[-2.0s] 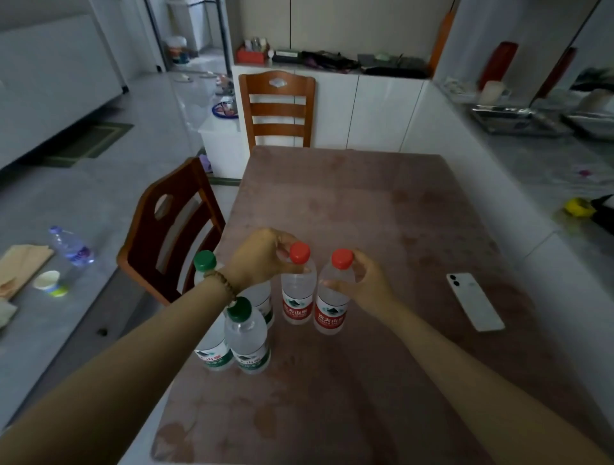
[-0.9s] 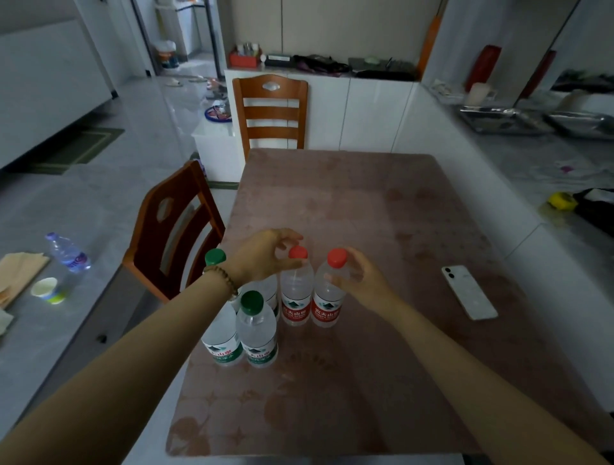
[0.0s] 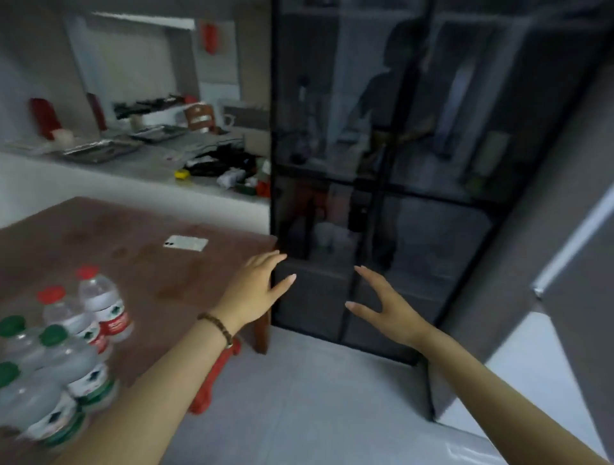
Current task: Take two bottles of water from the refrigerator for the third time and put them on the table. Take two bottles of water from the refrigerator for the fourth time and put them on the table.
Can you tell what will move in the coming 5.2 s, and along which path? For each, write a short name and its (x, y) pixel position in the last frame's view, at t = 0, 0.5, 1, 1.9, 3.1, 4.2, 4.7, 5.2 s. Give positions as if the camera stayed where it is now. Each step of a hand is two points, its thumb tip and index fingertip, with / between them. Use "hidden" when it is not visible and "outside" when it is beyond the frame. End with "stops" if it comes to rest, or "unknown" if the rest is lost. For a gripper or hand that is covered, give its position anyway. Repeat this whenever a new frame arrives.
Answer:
left hand: (295, 273)/(288, 251) outside outside outside outside unknown
right hand: (348, 302)/(355, 264) outside outside outside outside unknown

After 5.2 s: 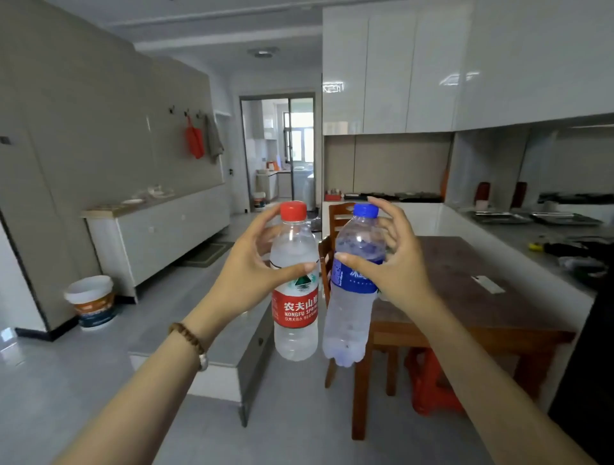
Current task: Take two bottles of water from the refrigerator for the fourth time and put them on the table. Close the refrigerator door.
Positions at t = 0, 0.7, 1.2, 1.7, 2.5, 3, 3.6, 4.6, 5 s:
red-capped water bottle: (295, 283) (383, 226) (415, 239) (410, 258) (407, 264) (408, 265) (407, 266) hidden hidden
blue-capped water bottle: (354, 285) (410, 231) (436, 241) (425, 258) (421, 264) (421, 264) (421, 264) hidden hidden
left hand: (312, 267)/(286, 203) (394, 221)/(388, 204) (420, 239)/(416, 227) (413, 260)/(410, 251) (408, 260)/(406, 257) (408, 260)/(406, 257) (415, 249)/(415, 245) (604, 271)/outside outside
right hand: (338, 256)/(366, 199) (409, 228)/(424, 199) (427, 243)/(433, 223) (418, 259)/(423, 246) (418, 256)/(418, 254) (417, 256)/(416, 253) (426, 248)/(427, 245) (597, 268)/outside outside

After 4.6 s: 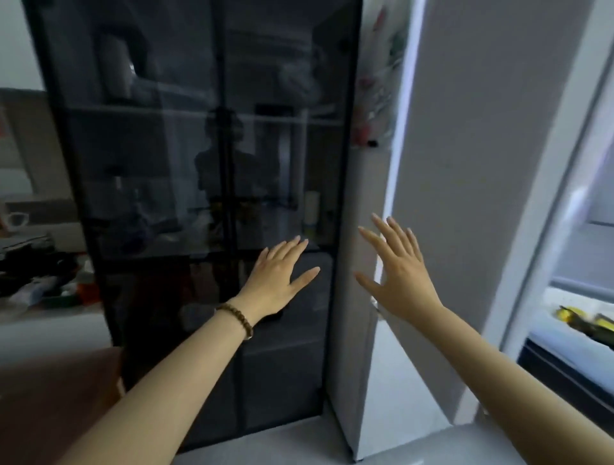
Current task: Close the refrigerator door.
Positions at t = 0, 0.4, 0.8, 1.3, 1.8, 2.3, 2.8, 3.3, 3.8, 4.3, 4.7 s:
white refrigerator door: (489, 182) (489, 182) (506, 185) (505, 172) (468, 160) (457, 162) (463, 158) (470, 147) stops
white refrigerator door with sticker: (585, 211) (585, 211) (585, 211) (585, 211) (585, 211) (585, 211) (585, 211) (585, 211) (585, 211) outside outside
left hand: (318, 269)/(307, 235) (478, 256)/(470, 215) (526, 260)/(513, 219) (554, 230)/(552, 200) (511, 203)/(509, 183) (485, 201)/(484, 181) (480, 202)/(477, 182) (588, 222)/(562, 206) outside outside outside
right hand: (353, 267)/(359, 226) (505, 262)/(518, 217) (543, 263)/(549, 222) (579, 241)/(598, 208) (532, 210)/(541, 189) (503, 208)/(508, 187) (498, 209)/(501, 189) (609, 222)/(609, 201) outside outside outside

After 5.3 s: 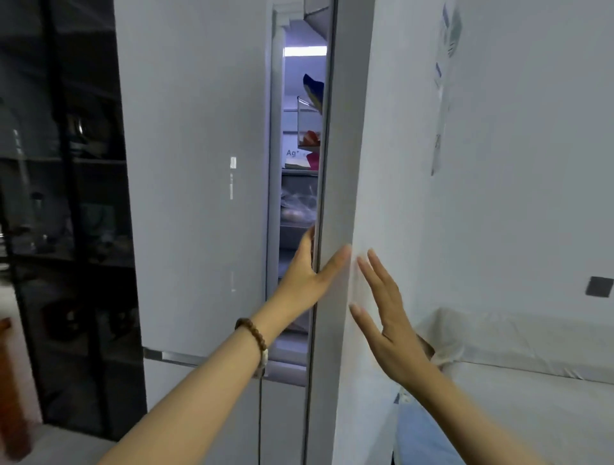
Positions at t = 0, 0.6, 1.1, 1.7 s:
white refrigerator door with sticker: (374, 206) (345, 190) (342, 188) (340, 188)
left hand: (351, 248)/(323, 220) (273, 222)/(253, 191) (281, 238)/(273, 217) (280, 238)/(272, 216)
right hand: (350, 302)/(360, 254) (289, 266)/(291, 239) (294, 263)/(296, 241) (292, 245)/(293, 223)

